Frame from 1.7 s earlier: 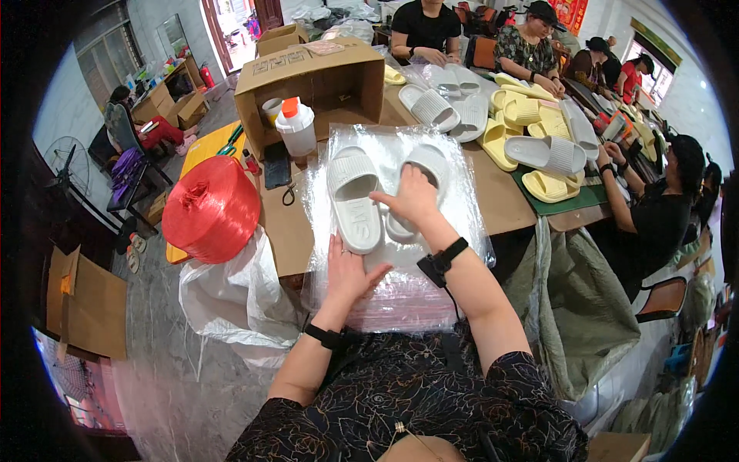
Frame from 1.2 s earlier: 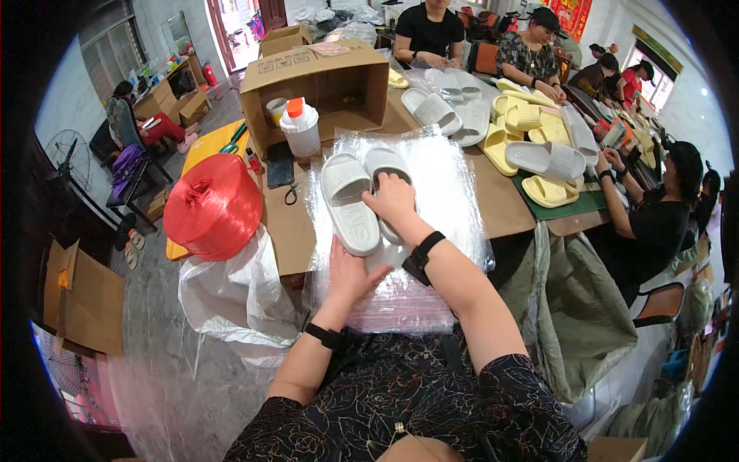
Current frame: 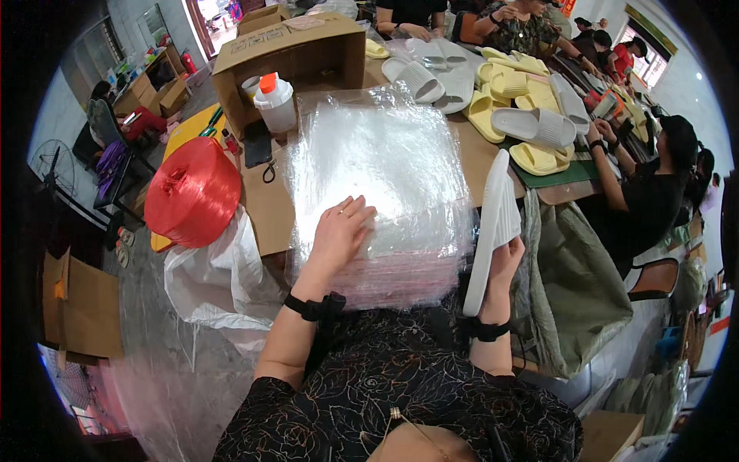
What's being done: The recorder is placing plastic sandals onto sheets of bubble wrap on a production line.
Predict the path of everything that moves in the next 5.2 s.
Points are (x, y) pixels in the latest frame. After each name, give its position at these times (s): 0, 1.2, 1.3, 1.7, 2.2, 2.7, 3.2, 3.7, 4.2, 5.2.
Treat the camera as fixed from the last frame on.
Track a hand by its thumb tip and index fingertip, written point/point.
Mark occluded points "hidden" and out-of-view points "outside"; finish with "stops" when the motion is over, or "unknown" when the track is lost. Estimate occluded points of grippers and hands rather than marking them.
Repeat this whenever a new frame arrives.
light grey slide sandal (left foot): (492, 231) (408, 265) (405, 270) (365, 203) (357, 167) stops
light grey slide sandal (right foot): (508, 217) (449, 226) (442, 227) (419, 190) (403, 161) stops
left hand: (370, 230)/(371, 207) (371, 212)/(381, 194) (381, 225)/(394, 206) (390, 259)/(411, 242) (335, 256)/(346, 236) (304, 218)/(310, 237) (311, 235)/(313, 238) (300, 221)/(305, 217) (306, 214)/(303, 194) (357, 221)/(339, 187)
right hand: (498, 228)/(494, 220) (430, 254)/(439, 248) (424, 253)/(433, 249) (392, 199)/(398, 198) (376, 182)/(388, 165) (480, 222)/(471, 234) (459, 228)/(459, 237) (475, 205)/(469, 203) (463, 222)/(462, 213) (418, 210)/(437, 179)

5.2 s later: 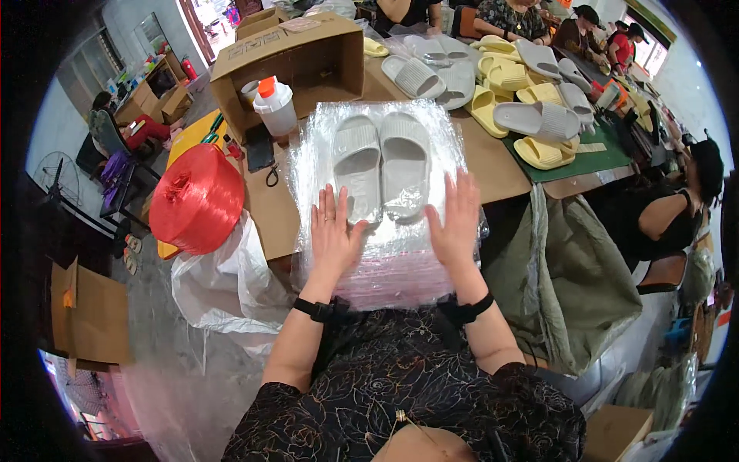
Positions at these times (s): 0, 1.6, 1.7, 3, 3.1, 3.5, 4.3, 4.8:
light grey slide sandal (left foot): (358, 169) (358, 169) (358, 169) (358, 169) (358, 169) (358, 169) (358, 169) (375, 178)
light grey slide sandal (right foot): (405, 165) (405, 165) (405, 165) (405, 165) (405, 165) (405, 165) (405, 165) (422, 178)
left hand: (364, 221)/(344, 188) (364, 220)/(342, 189) (361, 219)/(339, 189) (362, 208)/(328, 191) (356, 208)/(320, 192) (360, 240)/(376, 208) (353, 226)/(372, 204) (376, 251)/(394, 226)
right hand: (425, 208)/(443, 177) (407, 186)/(424, 168) (406, 186)/(423, 169) (409, 186)/(425, 171) (408, 186)/(424, 172) (407, 185)/(423, 170) (414, 224)/(395, 227) (403, 213)/(391, 211)

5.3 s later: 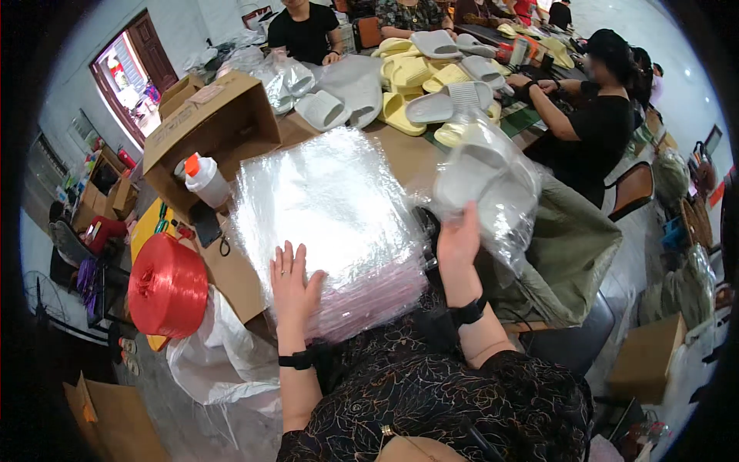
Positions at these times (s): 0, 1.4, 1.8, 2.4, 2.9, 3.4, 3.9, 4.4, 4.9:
grey ribbed slide sandal (left foot): (450, 104) (398, 106) (336, 91) (337, 252) (337, 252) (328, 240) (324, 240) (332, 225) (399, 226)
grey ribbed slide sandal (right foot): hidden hidden (356, 110) (360, 197) (357, 210) (354, 206) (355, 207) (367, 196) (428, 199)
left hand: (320, 273)/(301, 247) (326, 271)/(304, 246) (325, 272)/(303, 247) (323, 275)/(304, 250) (321, 275)/(304, 253) (324, 273)/(303, 251) (325, 273)/(302, 254) (329, 274)/(302, 247) (337, 252)/(303, 228)
right hand: (469, 204)/(462, 197) (434, 94)/(437, 98) (392, 61)/(390, 59) (351, 151)/(339, 148) (352, 185)/(348, 169) (343, 224)/(353, 207) (334, 224)/(345, 216) (347, 213)/(358, 213) (423, 214)/(429, 222)

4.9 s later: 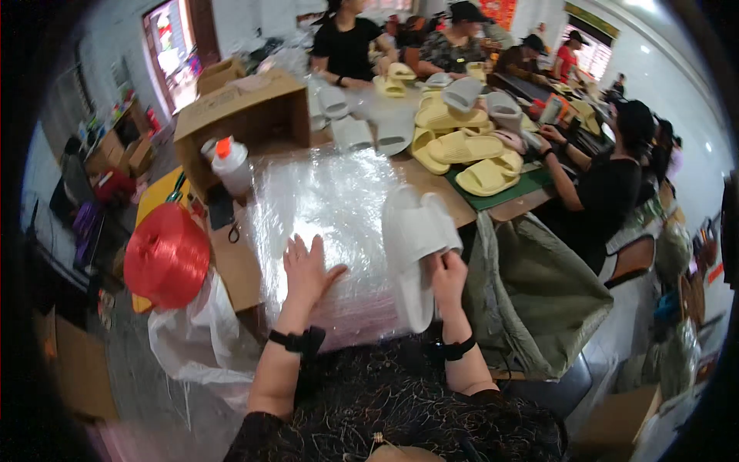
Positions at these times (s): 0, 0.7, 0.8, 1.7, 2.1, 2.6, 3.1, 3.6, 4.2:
grey ribbed slide sandal (left foot): (408, 256) (440, 254) (442, 257) (356, 291) (311, 230) (305, 221) stops
grey ribbed slide sandal (right foot): (440, 237) (462, 239) (466, 242) (397, 261) (357, 217) (346, 207) (348, 213) stops
left hand: (343, 268)/(316, 237) (328, 259)/(330, 254) (326, 254)/(328, 251) (354, 271)/(361, 256) (336, 282)/(349, 265) (320, 306)/(320, 282) (268, 277)/(276, 294) (272, 284)/(277, 288) (269, 291)/(275, 289)
right hand: (432, 250)/(436, 259) (458, 251)/(450, 244) (455, 258)/(450, 250) (377, 279)/(387, 279) (330, 223)/(341, 225) (325, 238)/(337, 217) (421, 254)/(416, 267) (407, 266)/(409, 269) (403, 253)/(400, 254)

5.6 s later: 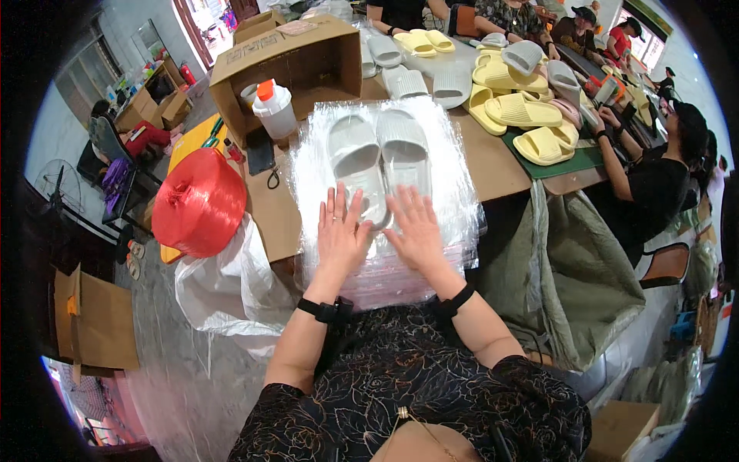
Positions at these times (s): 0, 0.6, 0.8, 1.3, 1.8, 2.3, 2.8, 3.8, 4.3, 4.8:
right hand: (384, 229)/(391, 194) (384, 224)/(396, 185) (366, 234)/(370, 202) stops

